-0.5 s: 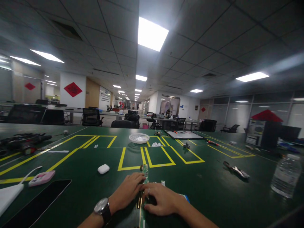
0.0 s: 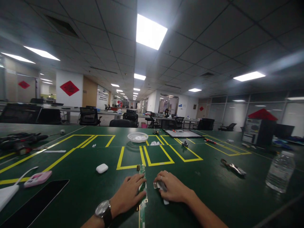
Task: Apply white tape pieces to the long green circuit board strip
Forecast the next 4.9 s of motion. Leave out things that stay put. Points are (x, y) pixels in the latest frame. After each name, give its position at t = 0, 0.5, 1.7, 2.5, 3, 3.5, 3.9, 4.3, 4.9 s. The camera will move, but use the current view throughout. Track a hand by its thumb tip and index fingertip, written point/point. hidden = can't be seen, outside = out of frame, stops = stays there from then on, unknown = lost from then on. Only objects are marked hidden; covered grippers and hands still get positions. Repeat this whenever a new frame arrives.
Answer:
long green circuit board strip: (143, 196) (143, 197) (143, 205) (141, 199) (162, 169) (162, 169) (158, 170) (141, 196) (140, 208)
white ribbon cable with blue tip: (164, 192) (164, 191) (157, 201) (173, 180) (173, 180) (173, 180) (173, 180) (173, 180) (173, 185)
left hand: (145, 192)/(148, 181) (145, 193)/(148, 180) (147, 196)/(147, 183) (142, 176)/(143, 167) (141, 181)/(144, 171) (142, 186)/(146, 177) (141, 181)/(145, 175) (143, 188)/(147, 178) (146, 192)/(148, 180)
right hand: (161, 193)/(155, 184) (162, 192)/(153, 182) (151, 190)/(149, 188) (147, 190)/(140, 187) (172, 167)/(171, 168) (175, 166)/(172, 165) (166, 169)/(166, 168) (150, 190)/(143, 183) (169, 175)/(169, 174)

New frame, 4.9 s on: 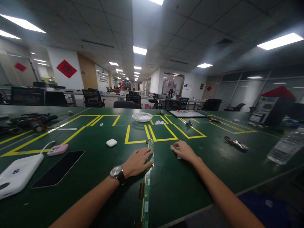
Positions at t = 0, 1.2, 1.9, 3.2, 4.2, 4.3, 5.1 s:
long green circuit board strip: (148, 172) (151, 170) (150, 170) (150, 165) (163, 148) (163, 148) (166, 143)
white ribbon cable with blue tip: (179, 156) (163, 164) (163, 165) (165, 164) (176, 154) (176, 154) (177, 151)
left hand: (153, 161)/(154, 152) (154, 161)/(155, 151) (154, 161)/(155, 151) (153, 157)/(155, 148) (146, 150)/(147, 145) (146, 150)/(147, 145) (152, 158)/(154, 152)
right hand: (173, 148)/(174, 148) (157, 155)/(158, 153) (157, 155)/(159, 153) (158, 152)/(153, 150) (175, 145)/(173, 142) (174, 145)/(173, 141) (179, 146)/(179, 150)

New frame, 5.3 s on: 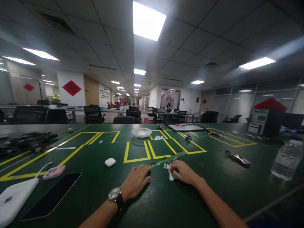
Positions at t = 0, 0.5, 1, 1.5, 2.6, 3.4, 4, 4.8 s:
long green circuit board strip: (165, 161) (164, 162) (147, 173) (147, 190) (147, 197) (147, 189) (164, 158) (166, 158)
white ribbon cable with blue tip: (172, 175) (169, 182) (169, 182) (167, 183) (163, 190) (164, 190) (164, 190) (177, 174)
left hand: (150, 177)/(152, 170) (150, 177)/(152, 169) (143, 165)/(146, 162) (146, 178)/(148, 171) (150, 184)/(152, 171) (146, 171)/(149, 162) (145, 171)/(146, 166) (147, 173)/(147, 169)
right hand: (174, 171)/(171, 175) (172, 163)/(169, 164) (153, 167)/(152, 165) (161, 174)/(155, 174) (154, 180)/(154, 177) (153, 176)/(147, 177) (177, 158)/(177, 160) (178, 165)/(179, 166)

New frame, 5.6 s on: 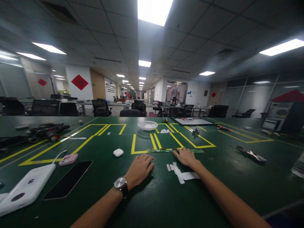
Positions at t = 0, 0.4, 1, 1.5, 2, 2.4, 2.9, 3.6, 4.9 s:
long green circuit board strip: (171, 150) (160, 181) (161, 185) (160, 186) (159, 180) (159, 178) (159, 175) (163, 157) (171, 156)
white ribbon cable with blue tip: (184, 175) (184, 175) (178, 179) (174, 177) (174, 177) (174, 177) (173, 178) (173, 178) (181, 170)
left hand: (154, 163)/(155, 160) (154, 165)/(157, 159) (161, 174)/(159, 162) (161, 175)/(161, 163) (160, 175)/(163, 164) (148, 137)/(143, 128) (145, 164)/(150, 159) (142, 159)/(145, 156) (152, 169)/(156, 164)
right hand: (174, 151)/(177, 151) (162, 169)/(155, 171) (168, 169)/(165, 167) (164, 168)/(162, 166) (165, 168)/(165, 168) (165, 168)/(163, 167) (166, 169)/(158, 165) (180, 154)/(178, 151) (179, 164)/(176, 163)

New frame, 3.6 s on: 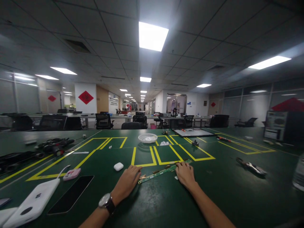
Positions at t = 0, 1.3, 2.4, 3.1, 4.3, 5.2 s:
long green circuit board strip: (161, 172) (168, 170) (155, 191) (154, 194) (153, 204) (152, 194)
white ribbon cable with blue tip: (177, 178) (178, 185) (183, 190) (176, 188) (166, 192) (177, 199)
left hand: (141, 174)/(144, 170) (149, 184)/(154, 179) (153, 184)/(155, 174) (156, 188)/(156, 177) (155, 191)/(156, 179) (143, 170)/(144, 169)
right hand: (178, 168)/(177, 165) (177, 179)/(174, 178) (163, 177)/(158, 170) (171, 183)/(166, 180) (158, 181)/(156, 178) (158, 178)/(151, 176)

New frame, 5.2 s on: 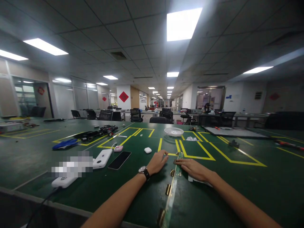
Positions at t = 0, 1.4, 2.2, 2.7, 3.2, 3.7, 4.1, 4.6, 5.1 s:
long green circuit board strip: (175, 177) (186, 157) (172, 186) (171, 187) (170, 187) (169, 186) (170, 180) (190, 159) (189, 159)
white ribbon cable with blue tip: (195, 180) (195, 180) (205, 182) (192, 186) (192, 185) (191, 184) (199, 178) stops
left hand: (167, 155)/(169, 155) (169, 159)/(170, 156) (177, 176)/(179, 167) (177, 176)/(179, 166) (177, 177)/(181, 167) (177, 177)/(182, 167) (166, 155)/(168, 152) (170, 164)/(173, 158) (171, 165)/(173, 160)
right hand: (181, 165)/(174, 163) (194, 160)/(194, 161) (195, 169)/(197, 167) (182, 174)/(181, 172) (181, 173)/(180, 171) (181, 173)/(180, 172) (180, 168)/(174, 168) (197, 164)/(198, 161) (196, 166)/(198, 160)

